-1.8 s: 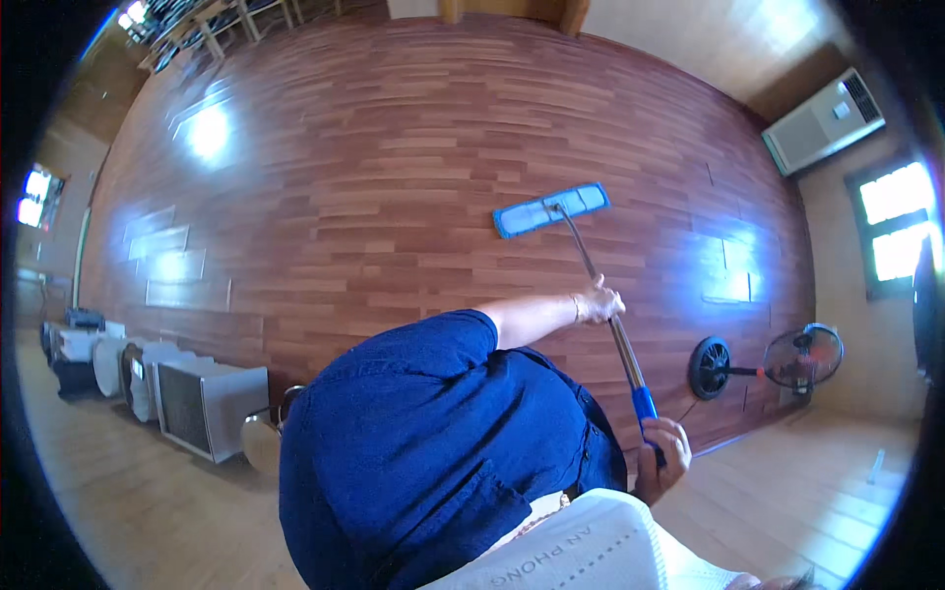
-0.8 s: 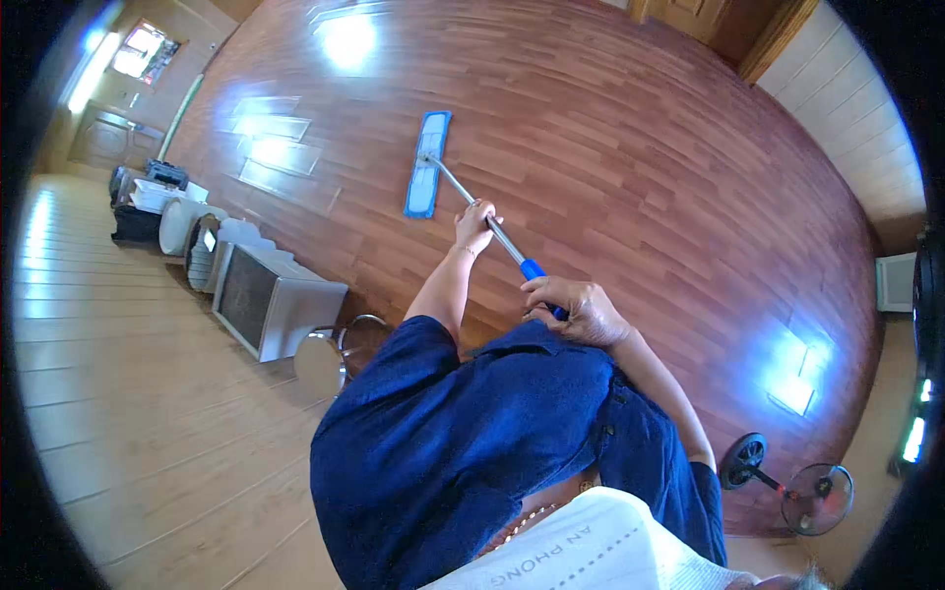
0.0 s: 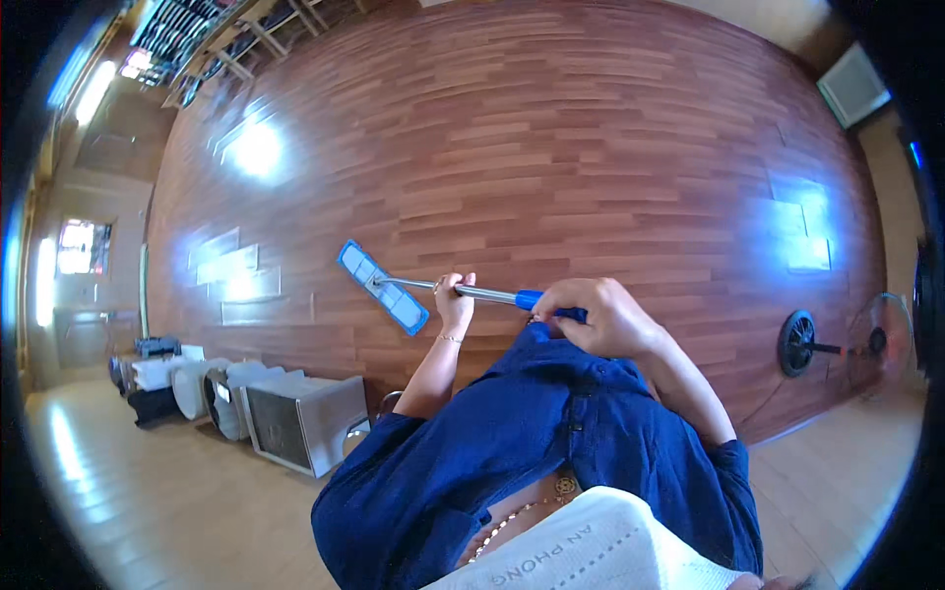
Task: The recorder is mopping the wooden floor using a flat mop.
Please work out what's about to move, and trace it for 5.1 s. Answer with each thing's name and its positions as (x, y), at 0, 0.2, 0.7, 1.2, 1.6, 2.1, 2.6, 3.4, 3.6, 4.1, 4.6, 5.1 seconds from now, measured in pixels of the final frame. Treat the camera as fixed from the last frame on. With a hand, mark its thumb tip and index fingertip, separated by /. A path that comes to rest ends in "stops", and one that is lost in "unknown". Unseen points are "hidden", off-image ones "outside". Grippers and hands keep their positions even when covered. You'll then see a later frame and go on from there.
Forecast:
flat mop with blue head and metal pole: (470, 291) (526, 271) (705, 298) (733, 270) (680, 195) (536, 148) (433, 214) (463, 227) (458, 187) (502, 109) (490, 117) (502, 142)
left hand: (474, 276)/(462, 285) (539, 267)/(523, 272) (683, 304)/(685, 299) (737, 325)/(737, 319) (694, 239)/(698, 237) (569, 176)/(562, 174) (477, 221)/(464, 229) (470, 228)/(464, 241) (464, 188)/(459, 197) (511, 134)/(500, 119) (525, 108)/(496, 86) (521, 141)/(508, 144)
right hand: (562, 325)/(546, 316) (651, 324)/(640, 314) (801, 415)/(808, 403) (819, 450)/(816, 440) (775, 332)/(778, 328) (648, 214)/(648, 209) (558, 235)/(545, 226) (544, 175)/(530, 176) (537, 152)/(524, 152) (546, 119)/(535, 108) (478, 155)/(468, 145) (492, 168)/(494, 165)

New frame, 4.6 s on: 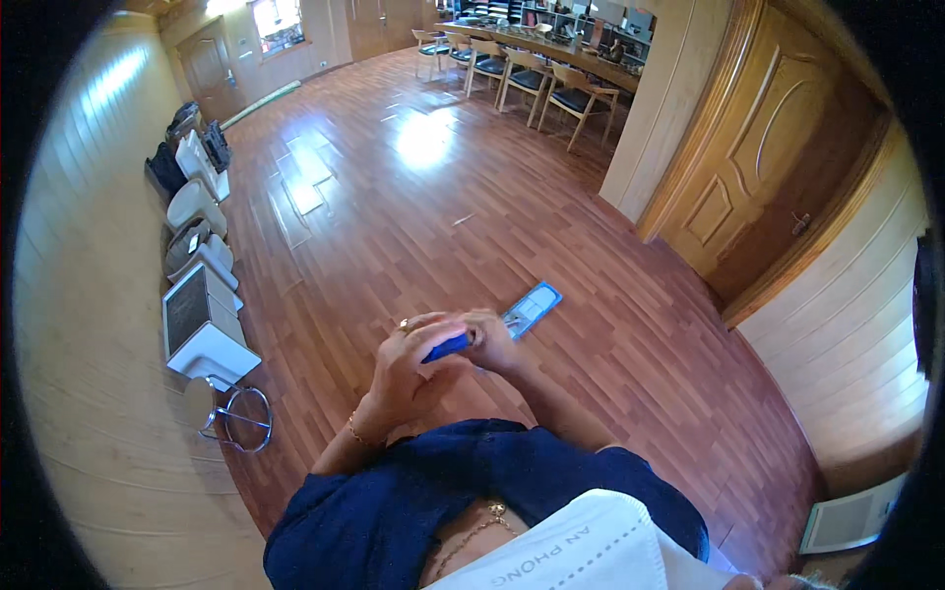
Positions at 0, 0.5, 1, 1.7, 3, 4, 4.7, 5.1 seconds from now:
flat mop with blue head and metal pole: (470, 338) (478, 356) (566, 403) (578, 533) (425, 436) (429, 512) (600, 576) (632, 579)
left hand: (462, 367)/(460, 333) (436, 382)/(420, 375) (504, 411)/(522, 383) (534, 510)/(546, 513) (340, 525)/(337, 517) outside outside outside/(623, 586)
right hand: (453, 345)/(455, 332) (474, 358)/(479, 358) (553, 407)/(557, 407) (568, 532)/(572, 536) (425, 423)/(444, 426) (420, 490)/(429, 489) (573, 544)/(580, 558) (618, 558)/(619, 569)

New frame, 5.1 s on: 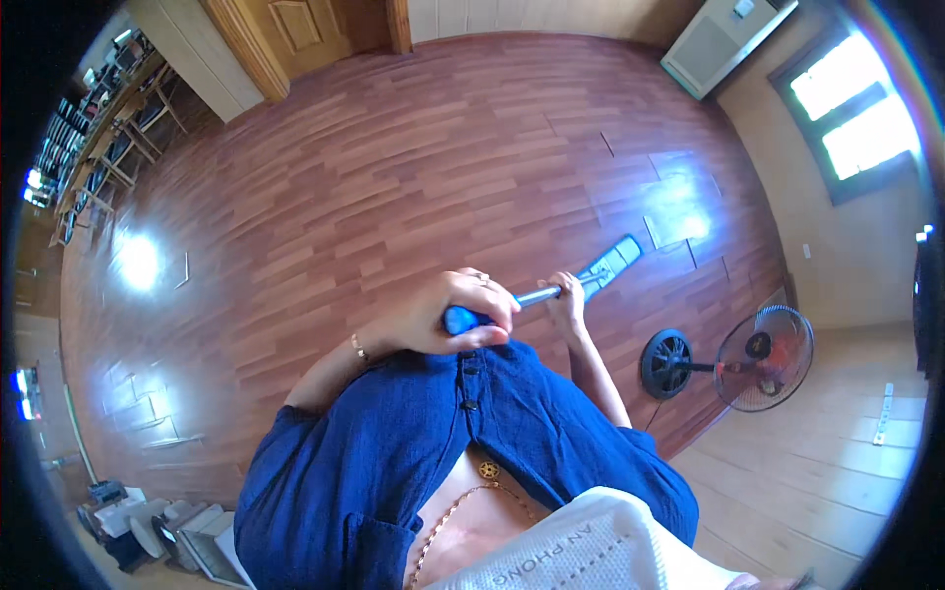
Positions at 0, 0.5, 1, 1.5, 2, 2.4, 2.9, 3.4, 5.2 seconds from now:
flat mop with blue head and metal pole: (549, 294) (564, 273) (511, 202) (388, 241) (341, 380) (325, 357) (366, 216) (456, 156) (284, 152)
left hand: (502, 342)/(501, 335) (515, 310)/(513, 300) (477, 240)/(467, 233) (400, 319)/(388, 315) (423, 453)/(394, 467) (386, 430)/(360, 441) (386, 272)/(372, 269) (444, 196)/(433, 192) (296, 140)/(290, 139)
right hand: (539, 283)/(552, 288) (564, 273)/(572, 272) (512, 213)/(514, 210) (398, 247)/(398, 243) (353, 376)/(349, 373) (341, 359)/(338, 356) (371, 230)/(369, 227) (454, 166)/(460, 170) (283, 173)/(283, 177)

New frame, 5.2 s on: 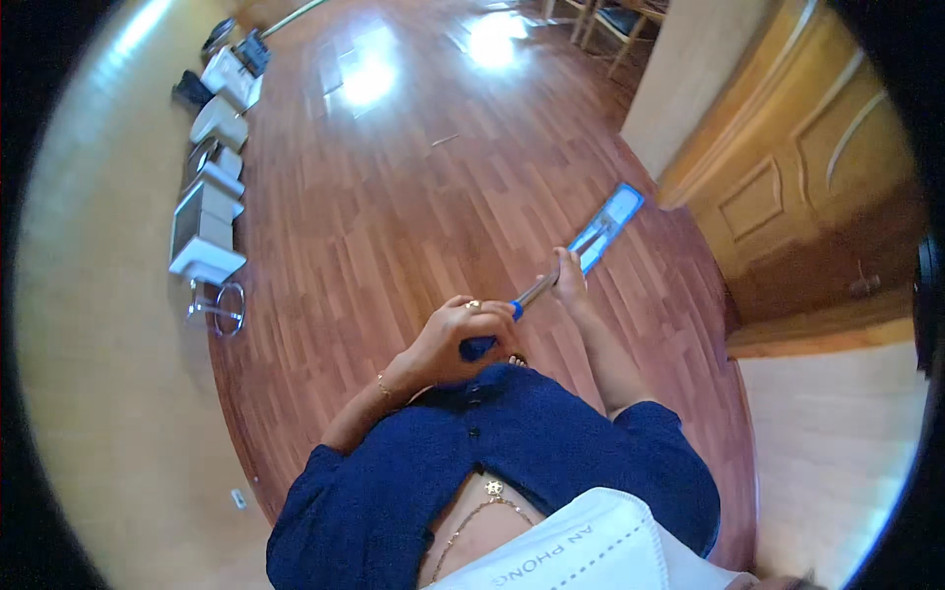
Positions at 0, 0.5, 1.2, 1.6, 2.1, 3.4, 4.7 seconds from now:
flat mop with blue head and metal pole: (549, 279) (475, 230) (367, 346) (371, 368) (438, 335) (562, 503) (420, 477)
left hand: (506, 351)/(503, 347) (468, 321)/(458, 315) (373, 444)/(358, 445) (348, 497)/(330, 490) (366, 445)/(359, 435) (487, 515)/(490, 509) (282, 538)/(272, 514)
right hand: (552, 255)/(551, 252) (460, 265)/(454, 242) (383, 335)/(375, 335) (391, 362)/(391, 355) (449, 323)/(461, 319) (586, 481)/(582, 487) (456, 430)/(470, 428)

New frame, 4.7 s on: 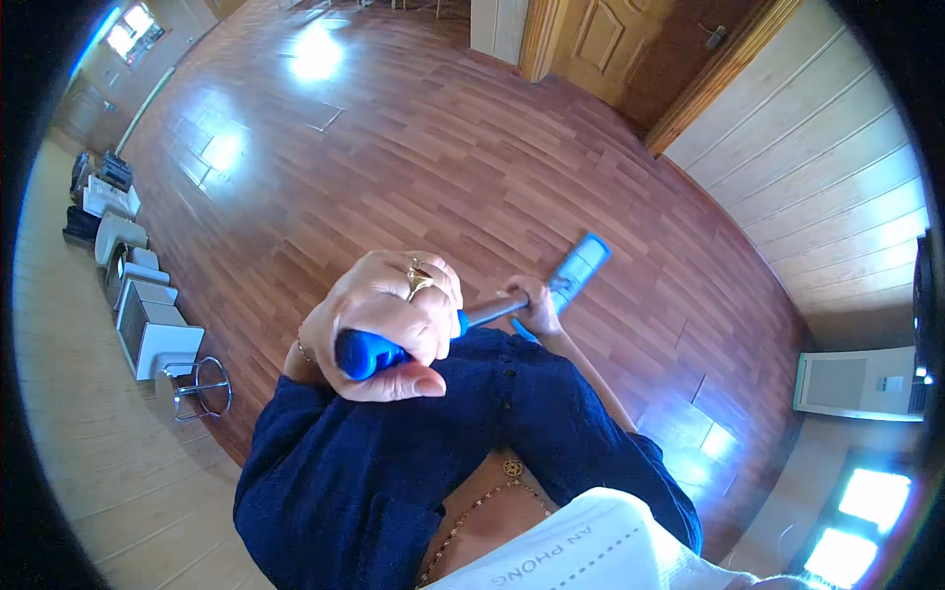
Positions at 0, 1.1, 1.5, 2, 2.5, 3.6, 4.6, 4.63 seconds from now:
flat mop with blue head and metal pole: (509, 304) (528, 276) (456, 242) (367, 230) (336, 273) (535, 428) (385, 388) (376, 381)
left hand: (443, 394)/(412, 362) (579, 333)/(572, 322) (522, 284)/(507, 272) (414, 247)/(400, 245) (386, 287)/(371, 288) (550, 462)/(552, 449) (455, 393)/(446, 388) (446, 384)/(440, 380)
right hand: (497, 299)/(507, 289) (645, 483)/(654, 443) (569, 367)/(577, 352) (424, 313)/(423, 297) (416, 348)/(407, 339) outside (483, 587)/(503, 565) (470, 574)/(491, 553)

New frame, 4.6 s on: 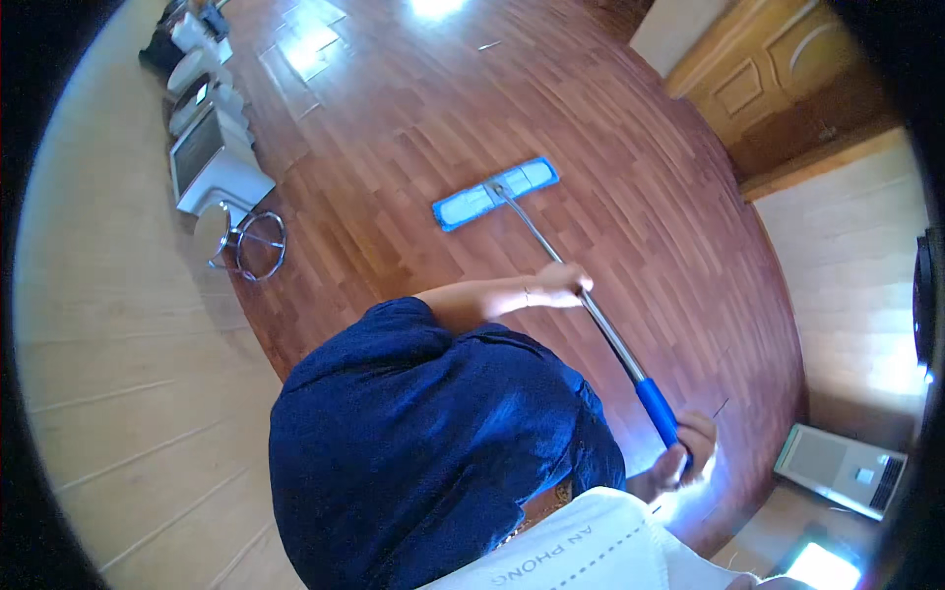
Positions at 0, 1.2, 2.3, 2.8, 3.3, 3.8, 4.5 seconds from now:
flat mop with blue head and metal pole: (558, 261) (444, 302) (383, 348) (453, 320) (582, 319) (589, 316) (494, 388)
left hand: (579, 301)/(575, 295) (450, 275)/(438, 284) (383, 329)/(378, 336) (448, 306)/(444, 305) (572, 309)/(565, 304) (611, 333)/(609, 329) (492, 350)/(484, 359)
right hand: (678, 450)/(679, 437) (572, 364)/(573, 354) (477, 369)/(477, 365) (585, 361)/(584, 358) (706, 465)/(711, 424) (720, 497)/(735, 468) (673, 426)/(664, 398)

